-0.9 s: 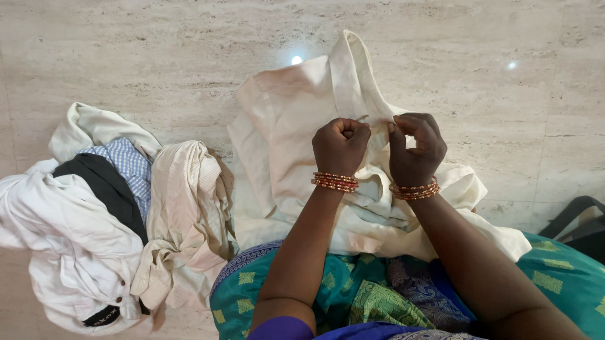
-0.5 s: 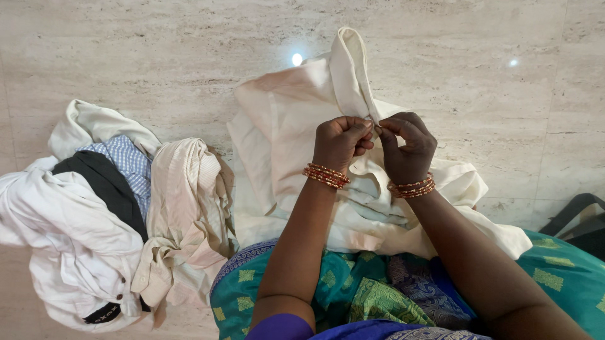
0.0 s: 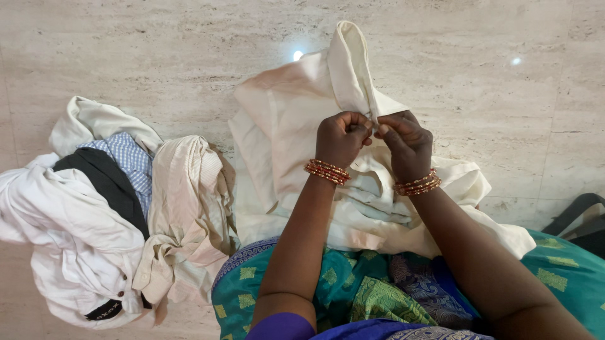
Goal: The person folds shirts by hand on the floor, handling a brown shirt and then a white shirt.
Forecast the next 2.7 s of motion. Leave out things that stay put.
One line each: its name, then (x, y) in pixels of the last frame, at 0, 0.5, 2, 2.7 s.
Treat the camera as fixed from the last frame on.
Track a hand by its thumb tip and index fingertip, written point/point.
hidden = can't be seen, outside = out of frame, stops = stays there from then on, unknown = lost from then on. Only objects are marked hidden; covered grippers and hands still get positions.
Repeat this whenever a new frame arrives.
left hand: (370, 124)/(370, 128) (369, 127)/(368, 131) (370, 122)/(370, 131) (370, 131)/(366, 142)
right hand: (382, 126)/(380, 121) (379, 128)/(378, 130) (376, 129)/(379, 121) (378, 137)/(376, 129)

